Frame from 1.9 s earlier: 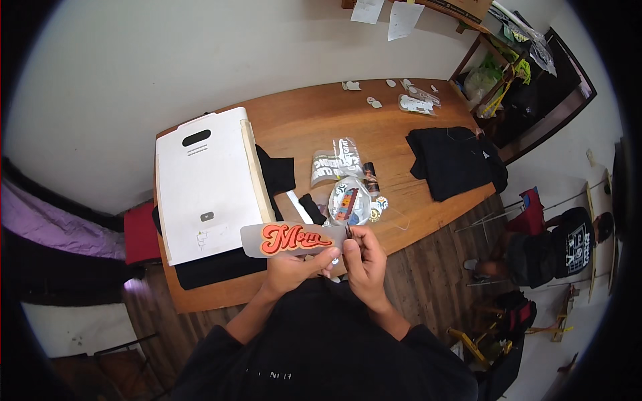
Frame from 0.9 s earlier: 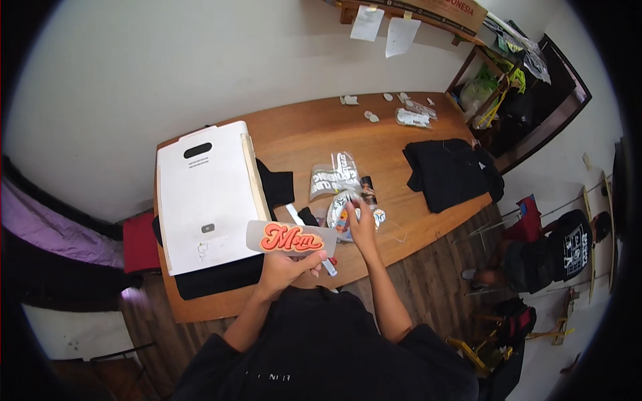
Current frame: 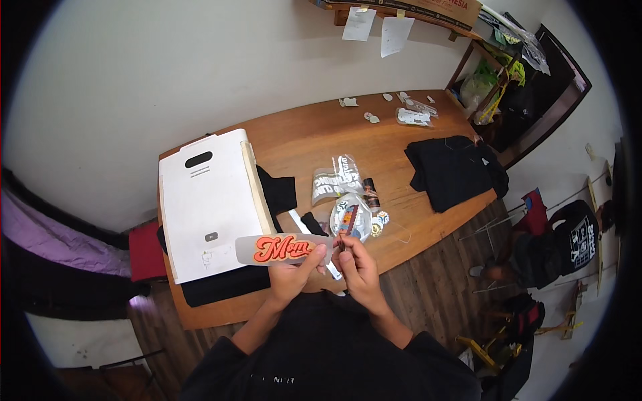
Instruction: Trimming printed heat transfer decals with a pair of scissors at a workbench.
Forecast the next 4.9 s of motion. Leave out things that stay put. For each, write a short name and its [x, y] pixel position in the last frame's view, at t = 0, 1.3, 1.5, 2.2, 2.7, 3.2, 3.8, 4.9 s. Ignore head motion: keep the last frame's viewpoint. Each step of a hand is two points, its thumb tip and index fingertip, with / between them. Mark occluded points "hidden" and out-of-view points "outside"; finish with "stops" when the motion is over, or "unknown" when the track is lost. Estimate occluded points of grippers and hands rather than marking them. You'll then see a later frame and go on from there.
clear transfer decal with red and yellow lettering: [284, 249] [303, 238] [301, 259] [320, 271] [325, 236] [300, 244] [318, 258] [312, 270]
small black thread snips: [342, 248] [350, 257] [339, 275] [355, 254] [383, 235] [353, 254] [352, 256] [330, 259]
left hand: [316, 247]/[315, 245] [311, 245]/[310, 237] [305, 236]/[305, 232] [330, 258]/[329, 254] [294, 243]/[294, 222] [318, 248]/[315, 233] [316, 248]/[314, 244] [316, 255]/[314, 247]
right hand: [336, 251]/[330, 243] [331, 258]/[332, 253] [321, 277]/[323, 267] [333, 254]/[335, 240] [358, 236]/[363, 232] [332, 259]/[339, 250] [333, 259]/[334, 252] [325, 264]/[324, 253]

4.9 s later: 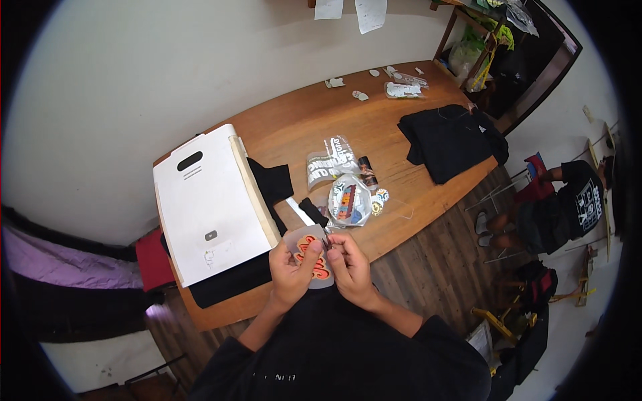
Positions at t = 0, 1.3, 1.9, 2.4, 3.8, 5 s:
clear transfer decal with red and yellow lettering: [311, 258] [314, 259] [316, 259] [319, 263] [302, 241] [288, 242]
small black thread snips: [329, 244] [332, 240] [332, 238] [333, 236] [345, 254] [335, 239]
left hand: [313, 242]/[310, 233] [318, 244]/[315, 237] [319, 246]/[315, 239] [322, 247]/[319, 240] [292, 228]/[294, 225] [318, 245]/[315, 242]

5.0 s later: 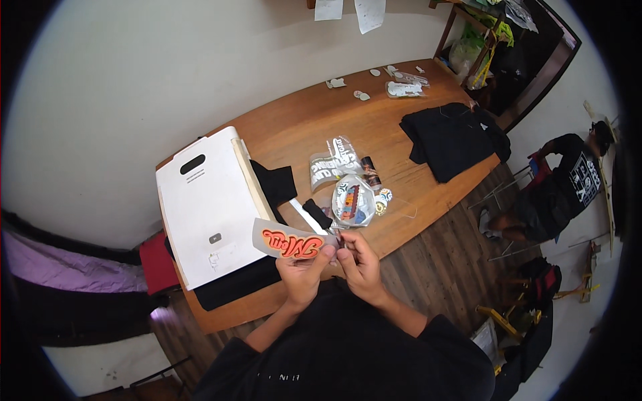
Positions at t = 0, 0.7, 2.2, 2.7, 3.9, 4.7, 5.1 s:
clear transfer decal with red and yellow lettering: [293, 244] [291, 246] [297, 229] [297, 222] [303, 229] [299, 222] [305, 224]

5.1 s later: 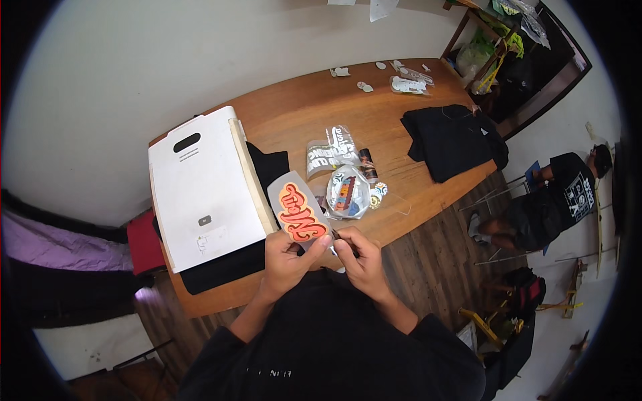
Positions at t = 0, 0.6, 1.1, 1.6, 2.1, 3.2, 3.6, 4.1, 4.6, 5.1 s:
clear transfer decal with red and yellow lettering: [300, 214] [303, 214] [306, 214] [309, 215] [296, 226] [305, 233] [306, 239] [290, 248] [285, 253] [288, 263]
small black thread snips: [336, 236] [337, 234] [337, 234] [338, 236] [332, 238] [332, 236] [329, 238] [328, 229] [304, 245] [308, 249]
left hand: [322, 240]/[321, 230] [323, 240]/[323, 233] [324, 244]/[324, 236] [319, 252]/[313, 224] [314, 236]/[311, 233] [318, 244]/[318, 242] [317, 252]/[318, 248] [300, 259]/[301, 255] [292, 263]/[295, 258] [294, 274]/[296, 268]
right hand: [331, 243]/[328, 233] [332, 241]/[329, 233] [332, 240]/[329, 233] [331, 240]/[328, 233] [326, 245]/[325, 239] [327, 240]/[322, 234] [324, 243]/[317, 238] [319, 240]/[313, 236] [295, 254]/[295, 245] [300, 256]/[297, 249]

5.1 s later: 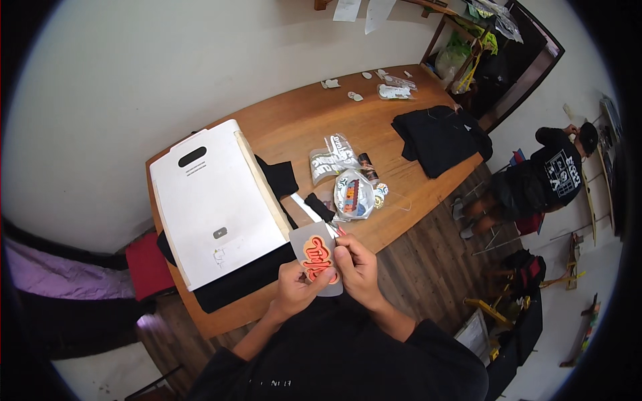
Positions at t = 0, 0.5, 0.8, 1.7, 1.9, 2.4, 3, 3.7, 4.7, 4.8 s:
clear transfer decal with red and yellow lettering: [317, 260] [312, 258] [306, 258] [318, 249] [328, 243] [323, 212] [340, 203] [337, 236] [301, 250] [299, 252]
small black thread snips: [337, 243] [330, 247] [324, 248] [327, 223] [341, 202] [380, 192] [394, 182] [380, 215] [348, 231] [348, 232]
left hand: [325, 269]/[325, 264] [321, 268]/[321, 263] [316, 268]/[317, 263] [329, 260]/[326, 255] [339, 253]/[336, 248] [336, 218]/[334, 215] [361, 207]/[353, 203] [363, 226]/[361, 218] [331, 238]/[332, 234] [329, 239]/[331, 235]
right hand: [330, 250]/[326, 244] [323, 254]/[319, 249] [319, 253]/[314, 249] [325, 229]/[318, 232] [338, 204]/[332, 208] [378, 176]/[369, 184] [390, 183]/[381, 172] [381, 224]/[371, 211] [345, 241]/[340, 225] [344, 243]/[339, 226]

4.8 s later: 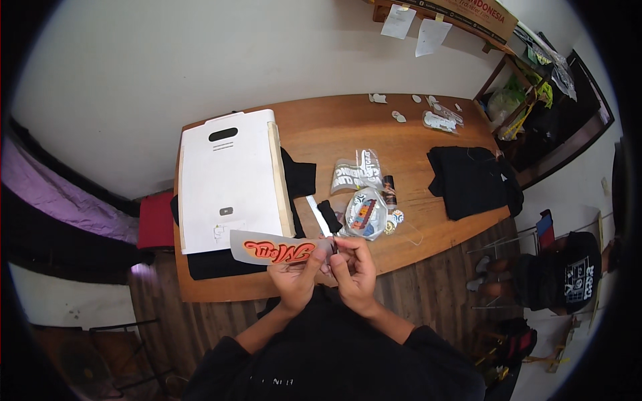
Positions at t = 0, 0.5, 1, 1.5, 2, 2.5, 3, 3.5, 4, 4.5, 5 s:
clear transfer decal with red and yellow lettering: [281, 251] [276, 254] [266, 252] [252, 252] [249, 237] [252, 230] [257, 229] [290, 225] [338, 219] [338, 224] [312, 231]
small black thread snips: [334, 248] [331, 251] [316, 256] [303, 264] [299, 263] [300, 253] [307, 249] [334, 255] [367, 258] [368, 269] [347, 273]
left hand: [313, 248]/[316, 245] [312, 250]/[313, 247] [297, 253]/[298, 249] [282, 260]/[284, 251] [274, 259]/[274, 250] [276, 253]/[278, 245] [284, 250]/[286, 244] [314, 245]/[314, 246] [355, 245]/[352, 244] [351, 256]/[351, 251] [324, 263]/[326, 255]
right hand: [326, 256]/[328, 239] [322, 259]/[325, 242] [309, 261]/[312, 248] [298, 265]/[303, 255] [294, 271]/[295, 257] [296, 257]/[297, 246] [303, 257]/[302, 246] [326, 258]/[327, 246] [361, 259]/[364, 249] [363, 267]/[367, 260] [342, 273]/[346, 262]

